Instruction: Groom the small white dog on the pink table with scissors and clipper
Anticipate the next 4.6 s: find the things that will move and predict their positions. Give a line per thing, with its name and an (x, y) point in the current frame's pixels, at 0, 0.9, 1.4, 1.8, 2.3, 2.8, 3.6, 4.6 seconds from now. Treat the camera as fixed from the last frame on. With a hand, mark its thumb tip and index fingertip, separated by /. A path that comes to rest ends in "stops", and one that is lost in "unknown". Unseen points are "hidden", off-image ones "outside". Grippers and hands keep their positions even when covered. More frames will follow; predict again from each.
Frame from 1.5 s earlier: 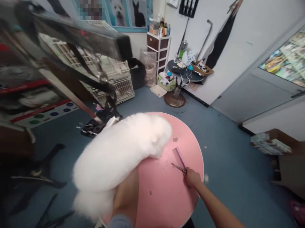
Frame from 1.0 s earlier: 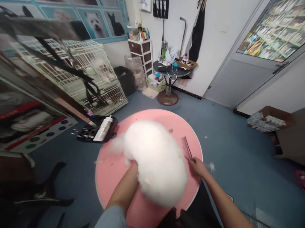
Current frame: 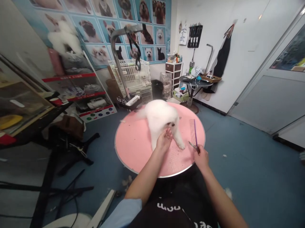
purple grooming comb: (194, 135) (189, 127) (190, 131) (187, 130) (175, 129) (164, 124) (195, 129) (169, 121)
silver grooming scissors: (194, 147) (194, 134) (191, 140) (189, 141) (186, 146) (180, 132) (194, 140) (170, 138)
left hand: (166, 131)/(167, 129) (150, 133)/(152, 134) unknown
right hand: (196, 149)/(194, 148) (189, 136)/(188, 137) (188, 137)/(187, 139) (187, 139)/(185, 138) (184, 134)/(182, 136) (177, 123)/(176, 125) (196, 139)/(194, 141) (175, 128)/(172, 126)

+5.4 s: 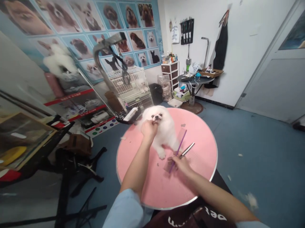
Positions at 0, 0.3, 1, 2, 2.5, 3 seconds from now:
small fluffy white dog: (162, 128) (161, 126) (157, 121) (156, 125) (156, 127) (158, 124)
purple grooming comb: (177, 151) (162, 142) (150, 167) (158, 146) (164, 158) (167, 149)
silver grooming scissors: (186, 151) (168, 146) (161, 167) (168, 150) (171, 164) (173, 152)
left hand: (155, 123)/(154, 125) (154, 115)/(154, 116) (154, 96)/(151, 100) (152, 102)/(151, 107) (148, 104)/(147, 109) (151, 100)/(151, 105)
right hand: (171, 154)/(174, 153) (152, 148)/(157, 149) (144, 162)/(147, 164) (151, 151)/(154, 152) (153, 157)/(155, 158) (156, 149)/(158, 153)

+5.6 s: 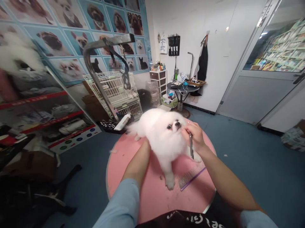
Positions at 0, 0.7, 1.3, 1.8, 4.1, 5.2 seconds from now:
small fluffy white dog: (161, 133) (156, 127) (157, 129) (162, 134) (161, 128) (160, 128)
silver grooming scissors: (191, 144) (189, 126) (176, 125) (185, 132) (162, 146) (191, 174)
right hand: (183, 129)/(186, 136) (177, 116)/(179, 122) (172, 123)/(173, 127) (173, 141)/(175, 142) (153, 153)/(156, 151) (201, 174)/(197, 170)

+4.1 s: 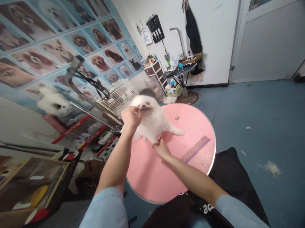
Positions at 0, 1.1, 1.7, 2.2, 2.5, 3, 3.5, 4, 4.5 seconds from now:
small fluffy white dog: (152, 122) (150, 122) (151, 123) (153, 126) (153, 126) (151, 126) stops
purple grooming comb: (195, 149) (194, 156) (171, 143) (166, 143) (162, 142) (154, 138) (154, 137) (191, 157) hidden
silver grooming scissors: (160, 136) (192, 156) (183, 142) (179, 147) (175, 142) (170, 141) (170, 136) (187, 141) (171, 133)
left hand: (139, 110)/(139, 113) (141, 107)/(142, 109) (143, 106)/(144, 108) (146, 107)/(147, 109) (146, 108)/(147, 110) (146, 106)/(147, 108) (143, 109)/(144, 111) stops
right hand: (152, 145)/(156, 142) (201, 154)/(198, 151) (167, 139)/(169, 141) (161, 142)/(165, 145) (159, 141)/(163, 142) (150, 133)/(153, 137) (154, 136)/(158, 138) (185, 146)/(190, 154) (169, 145)/(169, 144)

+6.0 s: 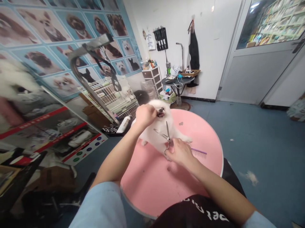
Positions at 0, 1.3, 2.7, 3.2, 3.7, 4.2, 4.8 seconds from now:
purple grooming comb: (194, 152) (194, 152) (194, 152) (194, 152) (194, 152) (194, 152) (185, 147)
silver grooming scissors: (168, 138) (175, 132) (169, 135) (169, 137) (169, 136) (169, 134) (189, 156)
right hand: (172, 149)/(172, 145) (177, 142)/(175, 138) (172, 148)/(171, 144) (172, 149)/(170, 146) (172, 148)/(171, 145) (173, 145)/(171, 143) (197, 154)/(195, 152)

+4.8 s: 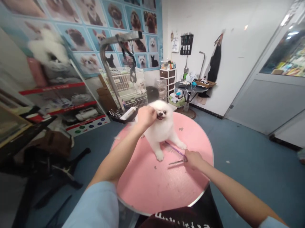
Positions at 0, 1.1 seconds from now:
purple grooming comb: (177, 151) (165, 142)
silver grooming scissors: (179, 161) (167, 150)
right hand: (187, 162)/(185, 160) (151, 146)/(153, 150)

